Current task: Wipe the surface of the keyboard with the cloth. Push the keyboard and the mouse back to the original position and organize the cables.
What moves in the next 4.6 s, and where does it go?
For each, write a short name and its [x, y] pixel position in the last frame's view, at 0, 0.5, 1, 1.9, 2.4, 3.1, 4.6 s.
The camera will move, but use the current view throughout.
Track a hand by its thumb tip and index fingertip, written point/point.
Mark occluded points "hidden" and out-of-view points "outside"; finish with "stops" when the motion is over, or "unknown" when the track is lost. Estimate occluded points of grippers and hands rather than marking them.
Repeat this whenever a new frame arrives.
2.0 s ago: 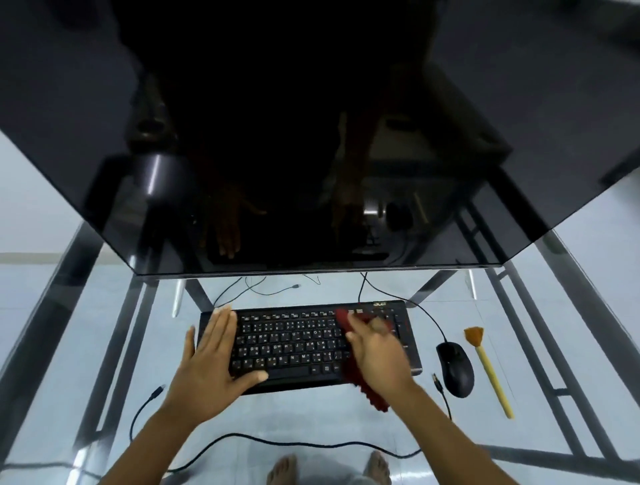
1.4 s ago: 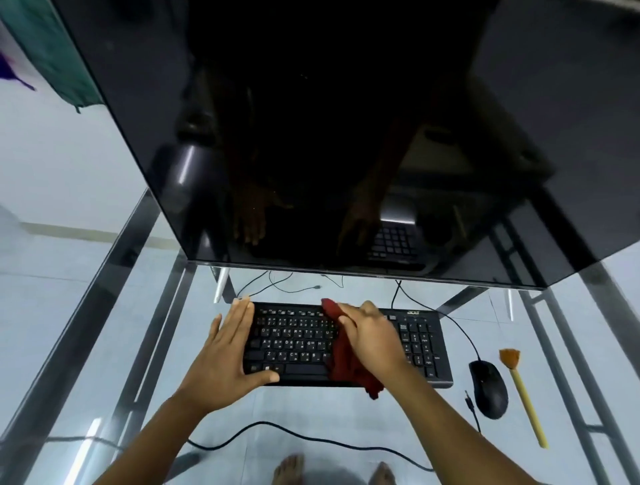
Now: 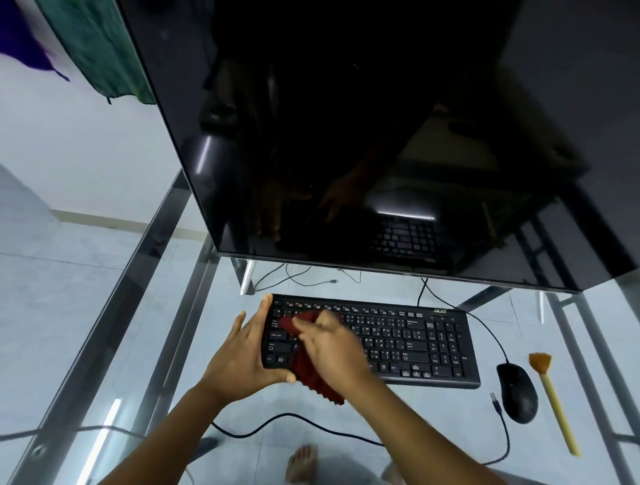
dark red cloth: [307, 363] [319, 375] [321, 380] [332, 352] [413, 351] [421, 369] [593, 415]
left hand: [302, 378]/[267, 292] [301, 384]/[271, 294] [301, 386]/[276, 298] [316, 371]/[299, 314] [363, 347]/[343, 305] [387, 352]/[371, 315] [563, 370]/[549, 329]
right hand: [299, 336]/[291, 322] [306, 378]/[299, 366] [311, 392]/[300, 370] [331, 325]/[327, 303] [427, 317]/[424, 302] [426, 336]/[420, 316] [611, 375]/[602, 360]

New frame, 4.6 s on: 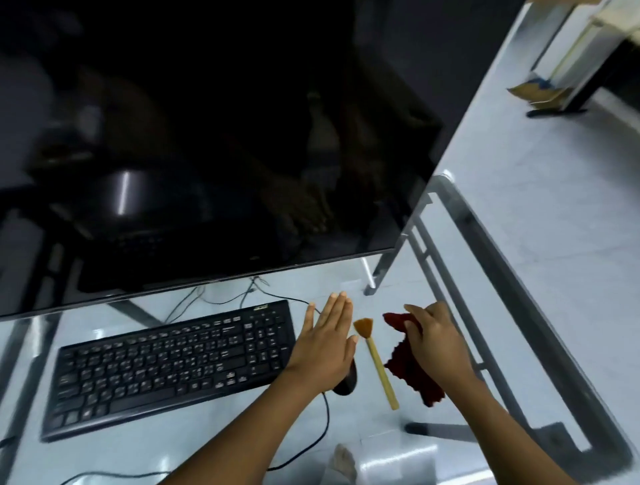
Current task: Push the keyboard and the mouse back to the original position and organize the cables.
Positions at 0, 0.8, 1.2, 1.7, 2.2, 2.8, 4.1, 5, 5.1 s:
black keyboard: [175, 365] [172, 365] [173, 363] [161, 326] [153, 320] stops
black computer mouse: [346, 378] [346, 378] [346, 378] [346, 378] [346, 378] hidden [329, 279] stops
black USB cable: [160, 473] [160, 473] [160, 473] [160, 473] [160, 473] [160, 473] [160, 473] [175, 455] [174, 453]
left hand: [354, 334]/[348, 296] [108, 398]/[81, 366] [80, 419]/[49, 385] [99, 370]/[50, 336] [97, 354]/[57, 333] [107, 352]/[73, 333] [194, 338]/[184, 309] outside outside
right hand: [410, 321]/[408, 308] [259, 379]/[279, 324] [275, 392]/[300, 338] [256, 341]/[272, 310] [250, 327]/[264, 301] [278, 313]/[294, 287] [318, 300]/[330, 276] [124, 368]/[114, 348] [106, 377]/[99, 354]

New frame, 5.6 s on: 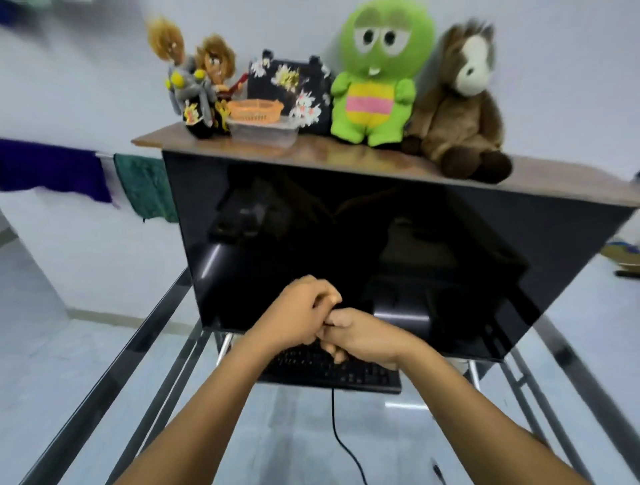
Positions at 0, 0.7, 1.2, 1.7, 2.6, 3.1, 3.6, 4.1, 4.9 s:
black USB cable: [334, 410] [498, 146] [442, 190] [418, 194] [406, 217] [398, 234] [395, 250] [411, 320] [420, 389]
left hand: [332, 296]/[338, 303] [447, 19]/[480, 16] [444, 170]/[439, 223] [387, 110]/[379, 134] [408, 186]/[397, 248] [382, 178]/[395, 226] [394, 208]/[393, 243] [392, 306]/[400, 312] [411, 380]/[405, 390]
right hand: [314, 328]/[311, 348] [466, 192]/[441, 214] [456, 171]/[453, 175] [412, 201]/[400, 216] [414, 194]/[411, 200] [393, 218]/[379, 219] [400, 247]/[395, 254] [418, 293]/[403, 311] [429, 383]/[428, 372]

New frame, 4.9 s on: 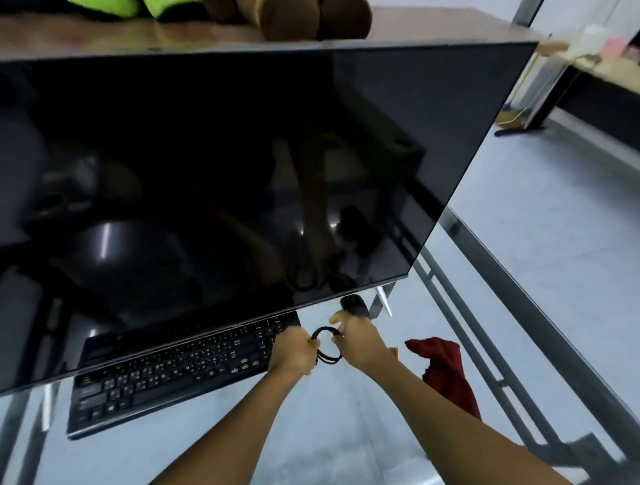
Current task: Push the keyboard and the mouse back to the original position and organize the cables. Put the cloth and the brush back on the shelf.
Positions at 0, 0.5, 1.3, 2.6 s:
dark red cloth: [448, 373] [448, 373] [439, 389] outside
black USB cable: [327, 345] [330, 340] [323, 330] hidden
yellow brush: [394, 354] [394, 354] [394, 354] [639, 131]
left hand: [315, 340]/[310, 355] [322, 367]/[311, 342] [361, 353]/[346, 349] [611, 101]/[606, 115]
right hand: [335, 334]/[333, 321] [338, 346]/[344, 326] [437, 337]/[439, 326] outside

